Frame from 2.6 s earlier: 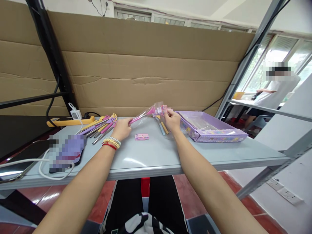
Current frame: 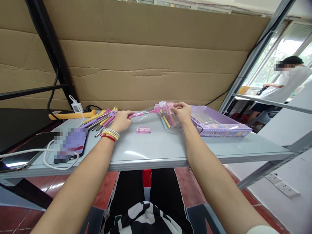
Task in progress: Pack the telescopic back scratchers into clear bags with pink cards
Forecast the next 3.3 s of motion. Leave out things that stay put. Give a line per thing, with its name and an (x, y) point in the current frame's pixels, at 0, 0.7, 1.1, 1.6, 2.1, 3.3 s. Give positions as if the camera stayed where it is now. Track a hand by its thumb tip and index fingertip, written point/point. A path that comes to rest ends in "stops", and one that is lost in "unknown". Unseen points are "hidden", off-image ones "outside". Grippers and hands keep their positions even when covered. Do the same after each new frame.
pink header card: (169, 107) (168, 107) (166, 108) (165, 107) (164, 112) (166, 104)
left hand: (129, 118)/(135, 114) (132, 121)/(138, 117) (131, 120)/(137, 117) (130, 120)/(136, 117) (129, 121)/(136, 117) (135, 123)/(138, 120)
right hand: (170, 108)/(174, 107) (172, 103)/(174, 105) (168, 106)/(168, 105) (165, 110)/(167, 107) (164, 116)/(167, 113) (168, 106)/(171, 104)

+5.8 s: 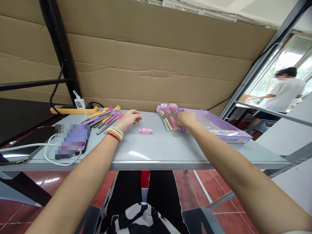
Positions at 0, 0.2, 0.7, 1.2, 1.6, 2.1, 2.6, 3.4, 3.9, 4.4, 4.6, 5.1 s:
pink telescopic back scratcher: (177, 118) (179, 118) (186, 120) stops
pink-clawed telescopic back scratcher: hidden hidden hidden (116, 117) (120, 120) (144, 121) (148, 114) (161, 113) (159, 115) (163, 114) (165, 116) (165, 117)
pink handle grip: hidden hidden hidden hidden hidden (111, 120) (111, 120) (108, 122) (123, 119) (136, 117) (138, 118) (146, 121)
left hand: (142, 116)/(141, 115) (133, 117)/(134, 117) (123, 118)/(120, 117) (119, 123)/(114, 120) (120, 124)/(116, 122) (135, 122)/(138, 121) (143, 117)/(134, 125) (127, 117)/(126, 114) (122, 120)/(119, 120) (132, 118)/(134, 118) (134, 119)/(136, 119) (143, 122)/(144, 124)
right hand: (174, 119)/(176, 118) (165, 115)/(167, 114) (161, 121)/(158, 121) (158, 123)/(155, 123) (153, 123)/(152, 124) (150, 118)/(151, 116) (159, 110)/(160, 111) (157, 109)/(155, 112) (159, 107)/(153, 114) (161, 111)/(156, 112) (164, 113)/(159, 114) (164, 112)/(163, 116)

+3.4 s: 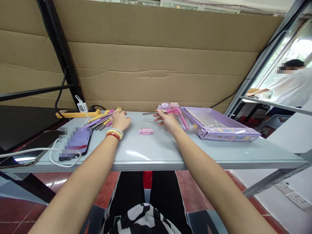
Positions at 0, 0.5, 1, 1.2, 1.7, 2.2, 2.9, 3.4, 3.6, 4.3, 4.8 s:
pink-clawed telescopic back scratcher: (161, 113) (159, 114) (163, 114) (165, 115) (165, 117) (169, 115) (168, 116) (172, 118) (170, 119) (136, 106) (139, 110)
pink handle grip: (109, 124) (123, 120) (136, 117) (138, 119) (146, 122) (154, 122) (159, 122) (161, 124) (159, 124) (132, 113) (134, 115)
left hand: (127, 119)/(127, 115) (123, 121)/(121, 122) (133, 119)/(135, 119) (135, 120)/(137, 120) (142, 122)/(144, 125) (152, 124)/(149, 131) (163, 122)/(152, 130) (163, 124)/(153, 130) (160, 124)/(153, 132) (134, 112)/(133, 116) (135, 114)/(134, 119)
right hand: (157, 109)/(155, 112) (158, 107)/(153, 114) (161, 111)/(156, 112) (164, 113)/(159, 114) (164, 112)/(163, 116) (192, 100)/(181, 108) (186, 100)/(175, 112) (192, 101)/(181, 113) (189, 103)/(179, 114) (153, 123)/(153, 125) (191, 113)/(189, 112)

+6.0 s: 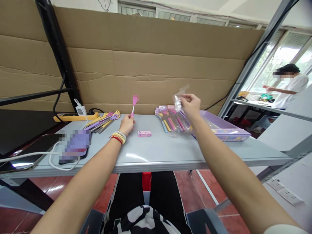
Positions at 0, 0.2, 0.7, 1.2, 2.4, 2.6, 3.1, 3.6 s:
pink-clawed telescopic back scratcher: (133, 110) (132, 111) (137, 109) (136, 107) (155, 104) (155, 105) (151, 107) (155, 110)
pink handle grip: (132, 117) (134, 122) (138, 122) (138, 120) (156, 114) (155, 115) (153, 116) (157, 122)
clear plastic bag: (179, 99) (152, 109) (146, 120) (144, 118) (144, 119) (144, 118) (125, 112) (124, 124)
left hand: (133, 116)/(133, 118) (135, 113)/(135, 116) (139, 111)/(140, 116) (140, 111)/(141, 115) (144, 119)/(136, 116) (145, 119)/(138, 117) (126, 111)/(110, 105) (126, 124)/(124, 122)
right hand: (180, 99)/(180, 96) (155, 109)/(155, 105) (147, 122)/(150, 114) (143, 117)/(143, 120) (144, 117)/(149, 120) (146, 124)/(154, 122) (146, 130)/(153, 123) (153, 112)/(155, 120)

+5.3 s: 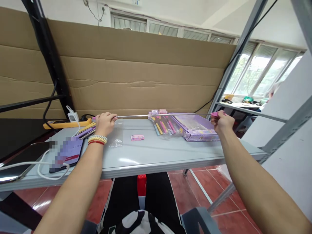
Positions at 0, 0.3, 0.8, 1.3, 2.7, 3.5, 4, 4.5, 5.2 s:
pink-clawed telescopic back scratcher: (161, 115) (150, 117) (139, 125) (157, 119) (138, 127) (161, 118) (161, 124) stops
pink handle grip: hidden (105, 119) (118, 122) hidden (116, 130) (110, 125) (106, 123) (105, 123) hidden
left hand: (116, 117)/(118, 117) (125, 119)/(128, 120) (140, 125)/(141, 126) (114, 119)/(116, 119) (140, 128)/(138, 127) (117, 121)/(119, 121) (118, 124)/(117, 124) (118, 123)/(118, 123) (121, 123)/(120, 129)
right hand: (219, 108)/(218, 114) (189, 107)/(189, 116) (153, 122)/(150, 123) (207, 116)/(210, 118) (149, 126)/(148, 127) (224, 115)/(222, 114) (233, 117)/(224, 115) (235, 118)/(225, 114) (219, 119)/(214, 119)

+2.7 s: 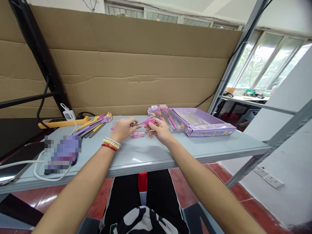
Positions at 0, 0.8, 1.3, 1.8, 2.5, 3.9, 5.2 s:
pink-clawed telescopic back scratcher: (136, 124) (161, 114) (161, 121) (161, 120) (161, 119) (159, 117) (148, 120)
pink handle grip: (114, 128) (107, 123) (103, 120) (103, 120) hidden (158, 123) (150, 132)
clear plastic bag: (116, 133) (116, 133) (116, 133) (116, 133) (116, 133) (116, 132) (132, 98)
left hand: (139, 125)/(137, 124) (115, 118)/(117, 119) (116, 122)/(115, 122) (116, 120)/(116, 120) (119, 120)/(118, 126) (116, 124)/(108, 126) (140, 122)/(133, 116)
right hand: (148, 123)/(148, 124) (228, 109)/(226, 108) (237, 112)/(227, 110) (239, 112)/(229, 109) (222, 114)/(217, 114) (159, 110)/(157, 117) (138, 129)/(146, 123)

